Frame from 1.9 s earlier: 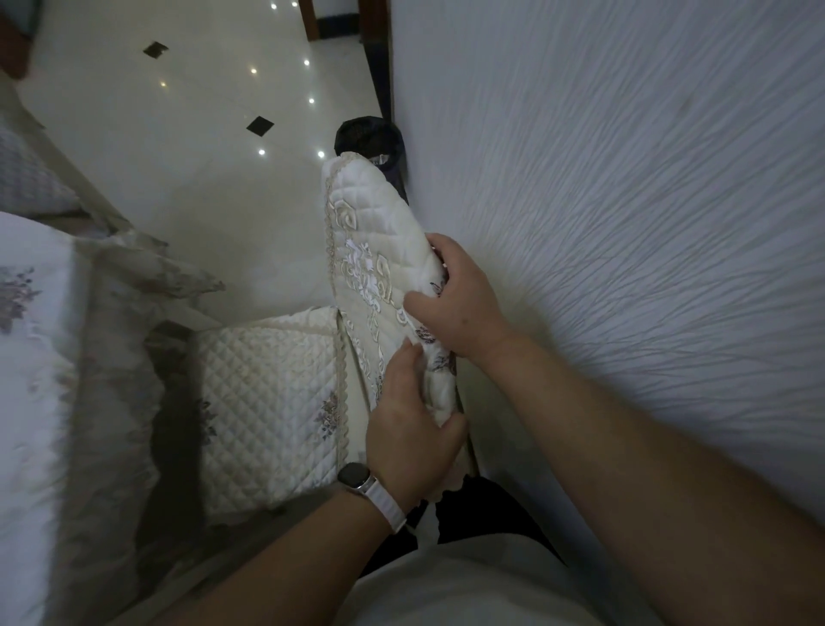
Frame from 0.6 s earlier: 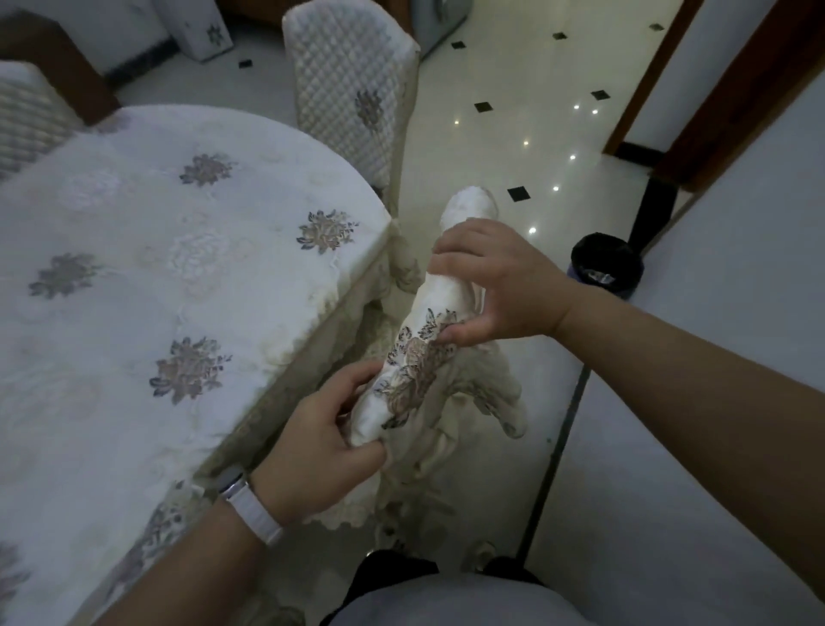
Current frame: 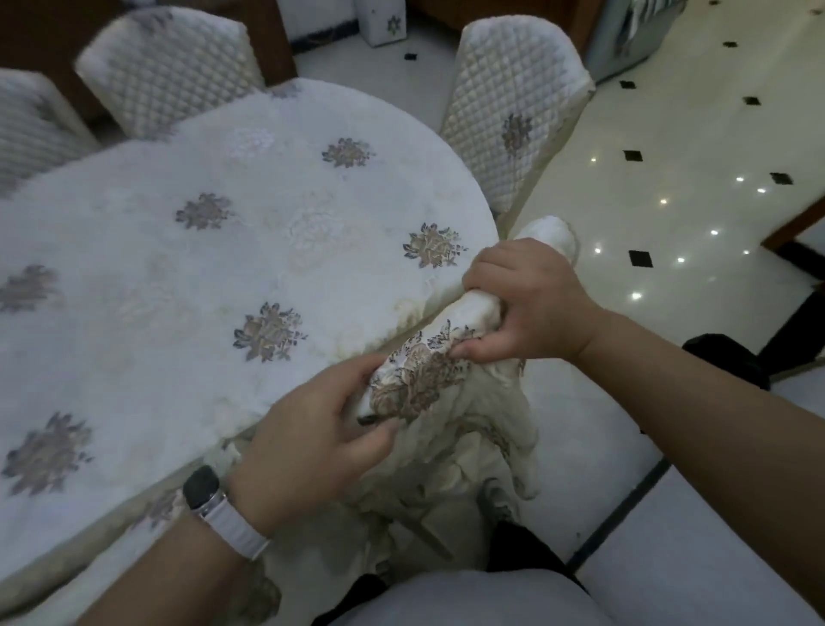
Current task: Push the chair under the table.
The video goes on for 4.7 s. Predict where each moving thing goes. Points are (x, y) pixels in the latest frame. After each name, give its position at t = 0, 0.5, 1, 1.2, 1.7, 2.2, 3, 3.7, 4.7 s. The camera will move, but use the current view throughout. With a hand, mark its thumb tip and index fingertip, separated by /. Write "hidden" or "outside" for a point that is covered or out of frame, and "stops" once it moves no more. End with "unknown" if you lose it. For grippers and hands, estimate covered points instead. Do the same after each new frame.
dining chair with quilted cream floral cover: (445, 381) (468, 349) (491, 366) (496, 389) (477, 394) (476, 395) (476, 401) (453, 391) (460, 399)
left hand: (397, 426)/(396, 361) (407, 340)/(360, 336) (442, 368)/(375, 385) (460, 387)/(396, 402) (430, 392)/(365, 405) (436, 388)/(369, 406) (428, 418)/(373, 408) (402, 400)/(341, 407) (422, 421)/(364, 423)
right hand: (443, 339)/(475, 291) (456, 308)/(445, 271) (511, 323)/(484, 288) (525, 338)/(504, 304) (500, 348)/(506, 309) (497, 340)/(509, 303) (501, 361)/(494, 328) (473, 347)/(471, 317) (488, 359)/(485, 330)

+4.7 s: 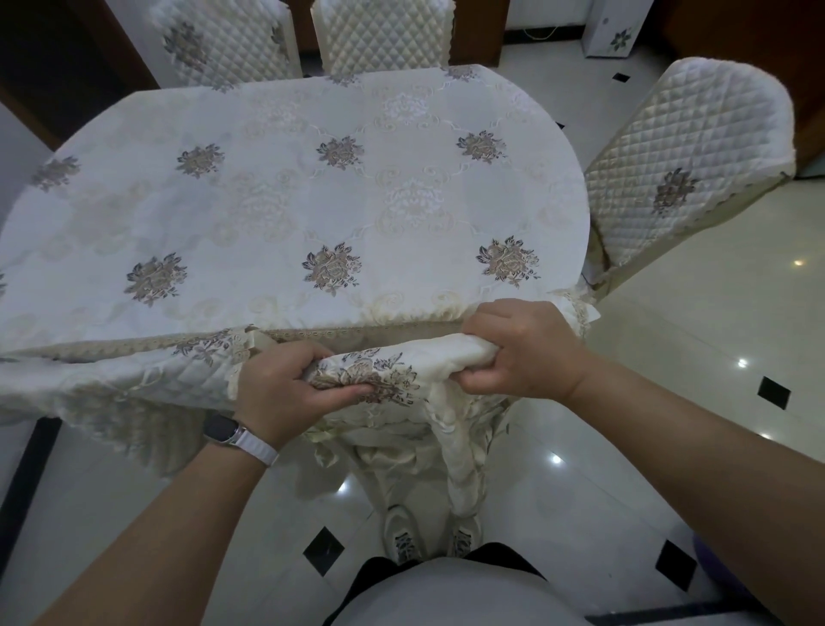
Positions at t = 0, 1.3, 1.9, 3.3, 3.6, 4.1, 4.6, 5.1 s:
dining chair with quilted cream floral cover: (412, 385) (397, 387) (382, 373) (394, 369) (394, 368) (400, 371) (400, 365) (405, 352)
left hand: (366, 379)/(332, 360) (357, 377)/(322, 359) (345, 363)/(307, 349) (359, 370)/(323, 352) (364, 370)/(330, 351) (365, 384)/(346, 352) (368, 376)/(347, 348) (374, 362)/(353, 334)
right hand: (456, 365)/(471, 341) (443, 368)/(458, 347) (424, 358)/(441, 336) (438, 362)/(451, 341) (442, 362)/(453, 341) (444, 369)/(453, 349) (446, 365)/(454, 343) (451, 354)/(458, 333)

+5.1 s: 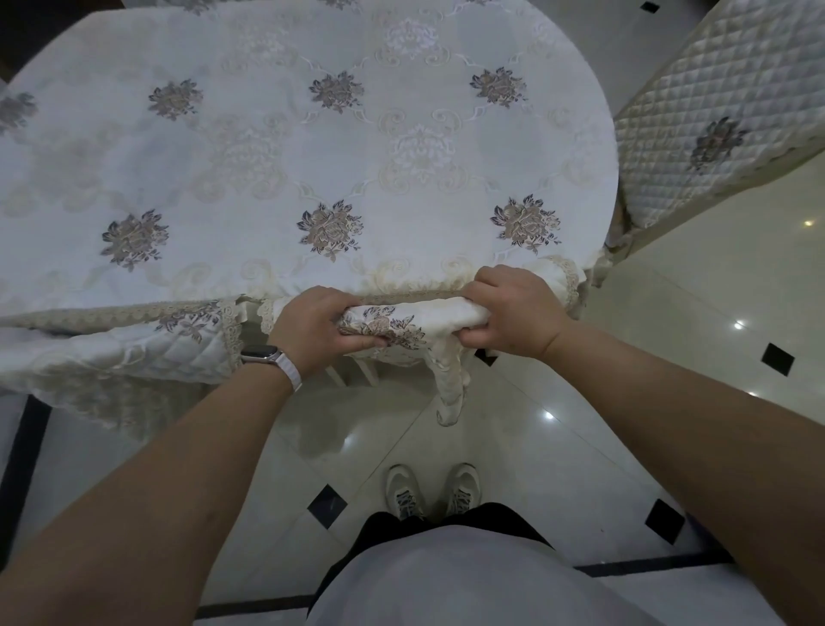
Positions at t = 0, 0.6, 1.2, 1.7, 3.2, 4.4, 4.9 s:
dining chair with quilted cream floral cover: (415, 329) (424, 341) (394, 338) (387, 340) (469, 325) stops
left hand: (381, 341)/(356, 307) (270, 336)/(247, 302) (248, 336)/(229, 323) (218, 327)/(202, 321) (298, 326)/(305, 277) (798, 268)/(805, 220) outside
right hand: (466, 332)/(474, 308) (376, 350)/(381, 306) (304, 340)/(319, 308) (306, 332)/(325, 311) (367, 309)/(391, 274) outside outside

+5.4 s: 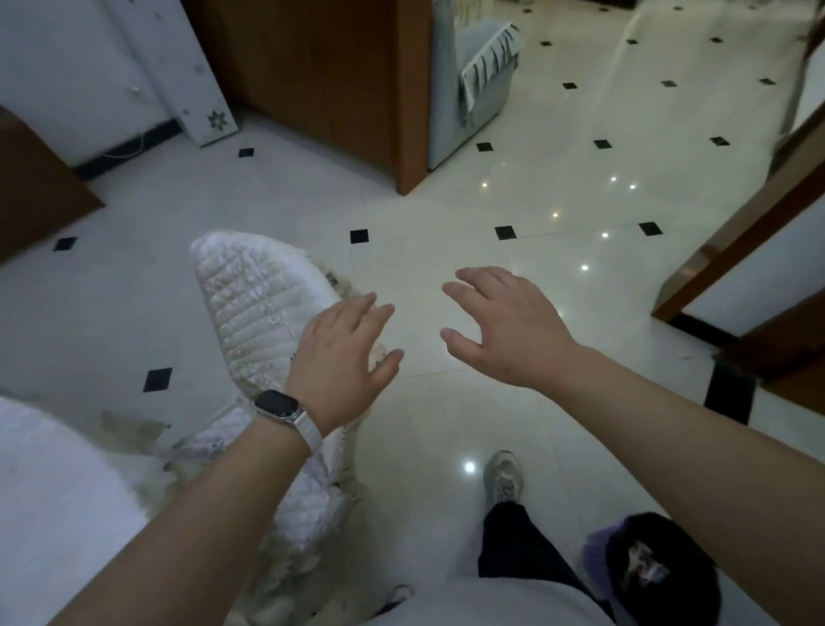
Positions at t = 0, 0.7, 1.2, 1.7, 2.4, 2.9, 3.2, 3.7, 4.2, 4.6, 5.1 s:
left hand: (395, 351)/(384, 312) (411, 189)/(392, 166) (312, 151)/(292, 137) (227, 114)/(208, 114) (90, 82)/(67, 89) outside outside outside outside outside outside
right hand: (449, 330)/(454, 291) (459, 160)/(449, 142) (345, 117)/(333, 104) (251, 91)/(238, 88) (111, 59)/(87, 58) outside outside outside outside outside outside

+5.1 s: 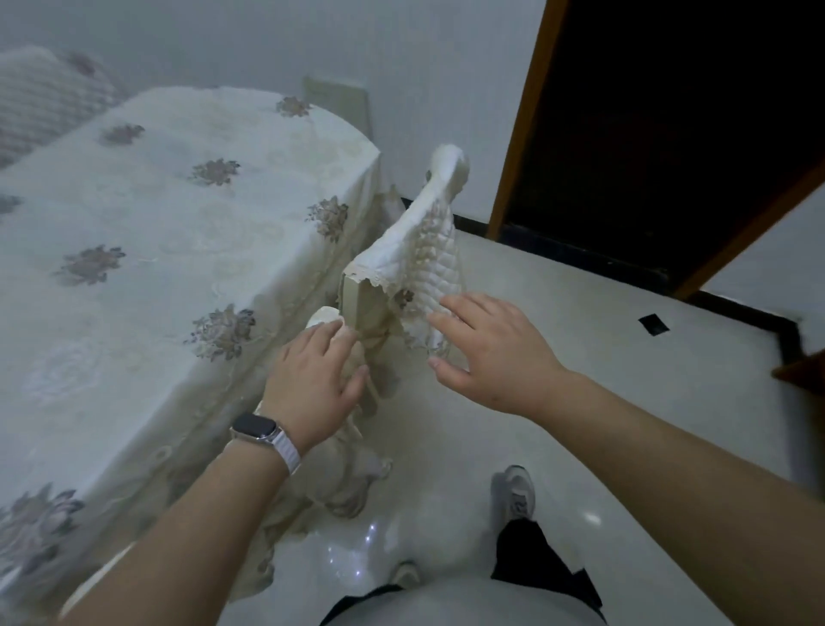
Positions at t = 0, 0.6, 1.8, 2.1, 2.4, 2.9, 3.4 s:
left hand: (359, 375)/(349, 345) (374, 322)/(343, 319) (327, 324)/(314, 328) (329, 324)/(314, 330) (327, 325)/(311, 327) (325, 323)/(308, 322) (336, 290)/(311, 270)
right hand: (436, 360)/(437, 321) (434, 278)/(416, 258) (376, 279)/(364, 258) (376, 263)/(366, 259) (378, 264)/(368, 260) (378, 264)/(370, 260) (375, 254)/(357, 243)

